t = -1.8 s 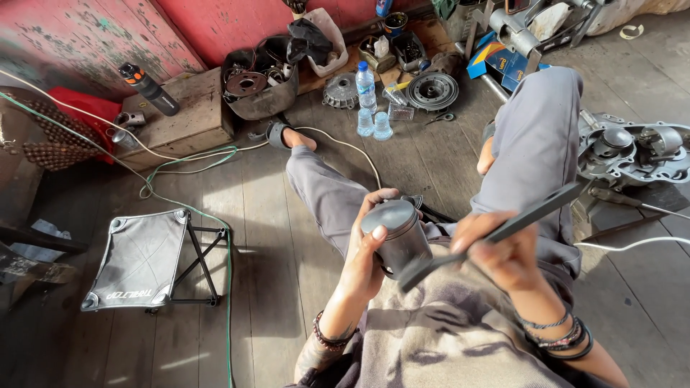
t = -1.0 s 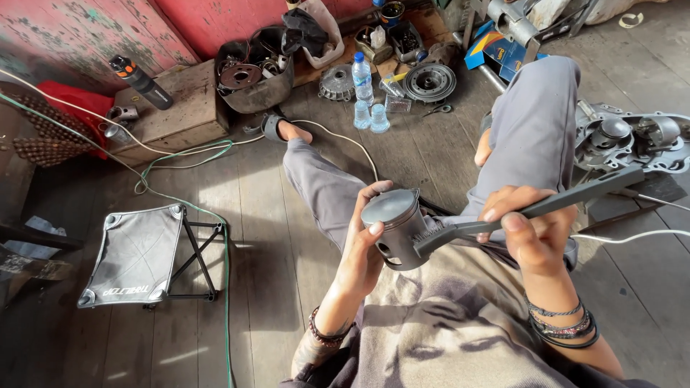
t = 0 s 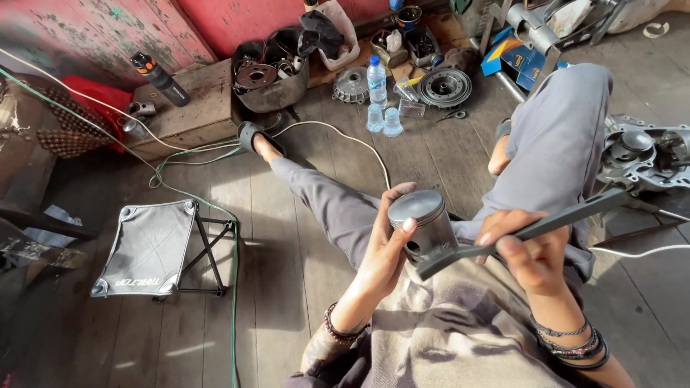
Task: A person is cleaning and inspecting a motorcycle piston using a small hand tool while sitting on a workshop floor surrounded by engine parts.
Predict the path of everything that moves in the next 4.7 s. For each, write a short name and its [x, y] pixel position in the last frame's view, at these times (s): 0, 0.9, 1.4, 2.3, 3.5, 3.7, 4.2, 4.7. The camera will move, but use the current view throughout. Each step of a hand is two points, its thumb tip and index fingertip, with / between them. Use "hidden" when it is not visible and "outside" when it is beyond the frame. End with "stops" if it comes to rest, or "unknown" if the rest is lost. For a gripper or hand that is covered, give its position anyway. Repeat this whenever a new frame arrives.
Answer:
metal piston: [424, 227] [422, 235] [420, 240] [414, 241] [416, 240] [421, 238] [429, 225] [446, 190]
dark-handled wire brush: [523, 234] [542, 231] [534, 235] [513, 250] [532, 228] [511, 249] [535, 223] [541, 173]
left hand: [416, 224]/[412, 186] [424, 239]/[428, 195] [413, 238]/[427, 196] [399, 236]/[418, 198] [404, 234]/[422, 194] [407, 232]/[423, 194] [417, 218]/[432, 185] [443, 179]/[449, 157]
right hand: [500, 244]/[488, 243] [531, 236]/[514, 233] [521, 243]/[504, 242] [499, 263]/[483, 265] [532, 234]/[507, 235] [500, 259]/[479, 261] [527, 231]/[506, 235] [540, 176]/[526, 177]

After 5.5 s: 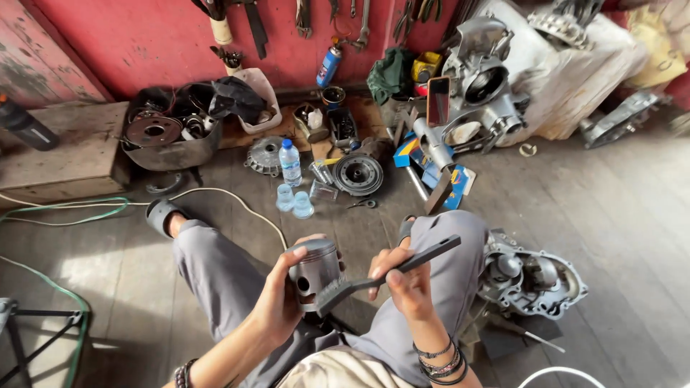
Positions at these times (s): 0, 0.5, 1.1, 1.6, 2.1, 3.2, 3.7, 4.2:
metal piston: [316, 274] [321, 194] [321, 156] [309, 158] [313, 153] [316, 148] stops
dark-handled wire brush: [390, 274] [399, 163] [377, 137] [372, 124] [363, 143] [358, 145] [386, 136] [364, 153]
left hand: [298, 252]/[326, 239] [298, 164]/[325, 157] [302, 134]/[323, 141] [291, 135]/[314, 135] [296, 132]/[317, 132] [297, 128]/[319, 135] stops
right hand: [389, 278]/[378, 275] [399, 156]/[384, 168] [372, 136]/[364, 138] [372, 122]/[365, 123] [363, 138]/[356, 145] [354, 144]/[347, 146] [385, 133]/[378, 135] [363, 151]/[357, 155]

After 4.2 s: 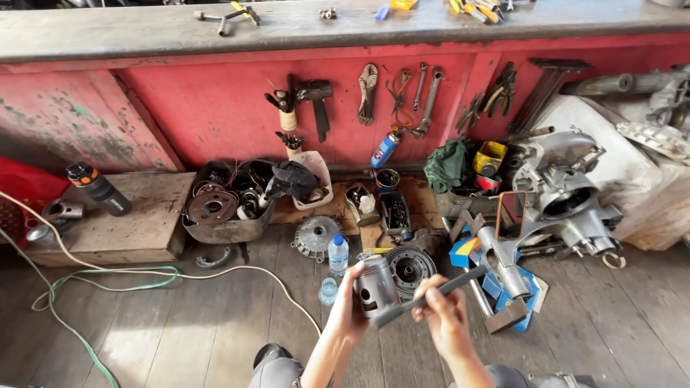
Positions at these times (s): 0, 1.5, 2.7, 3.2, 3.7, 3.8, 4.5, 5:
metal piston: [376, 287] [375, 283] [385, 272] [388, 271] [406, 267] [409, 267] [367, 268] [381, 278]
dark-handled wire brush: [430, 296] [431, 287] [414, 285] [416, 282] [441, 287] [436, 279] [454, 296] [442, 292]
left hand: [358, 266]/[377, 266] [361, 270]/[368, 253] unknown
right hand: [429, 294]/[421, 297] [409, 280]/[406, 267] [395, 273]/[397, 266] [400, 269]/[402, 263] [420, 274]/[422, 257] [417, 279]/[426, 258] [468, 305]/[440, 289] [441, 304]/[441, 269]

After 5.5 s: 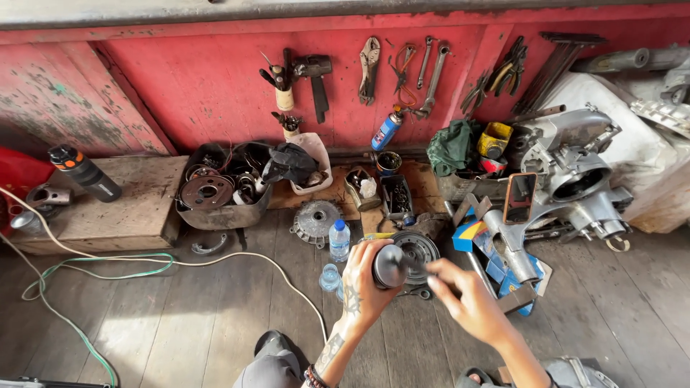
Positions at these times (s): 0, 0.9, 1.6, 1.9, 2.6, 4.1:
metal piston: [388, 267] [397, 275] [404, 275] [402, 277] [407, 285] [402, 282]
dark-handled wire brush: [440, 280] [444, 281] [436, 307] [443, 291] [440, 293] [440, 297]
left hand: [397, 282]/[391, 243] [409, 285]/[402, 248] [416, 283]/[408, 248] [414, 284]/[406, 250] [412, 290]/[414, 257] [407, 288]/[409, 254]
right hand: [431, 286]/[425, 275] [433, 284]/[432, 296] [425, 310]/[436, 323] [434, 291]/[442, 311] [443, 282]/[447, 311] [431, 300]/[440, 328]

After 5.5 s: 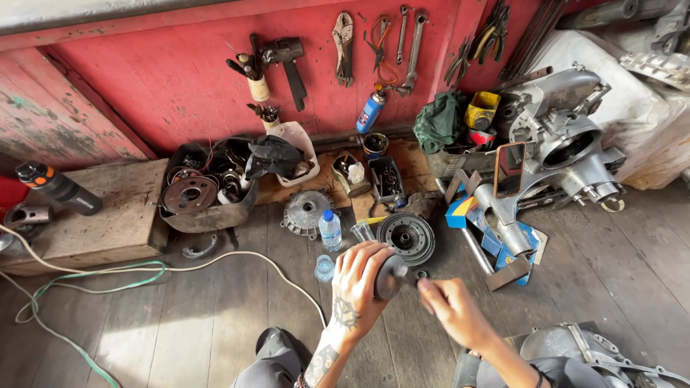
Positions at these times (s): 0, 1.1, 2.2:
dark-handled wire brush: [431, 287] [432, 301] [439, 287]
right hand: [420, 287]/[434, 318] [414, 299]/[429, 311] [423, 290]/[433, 301]

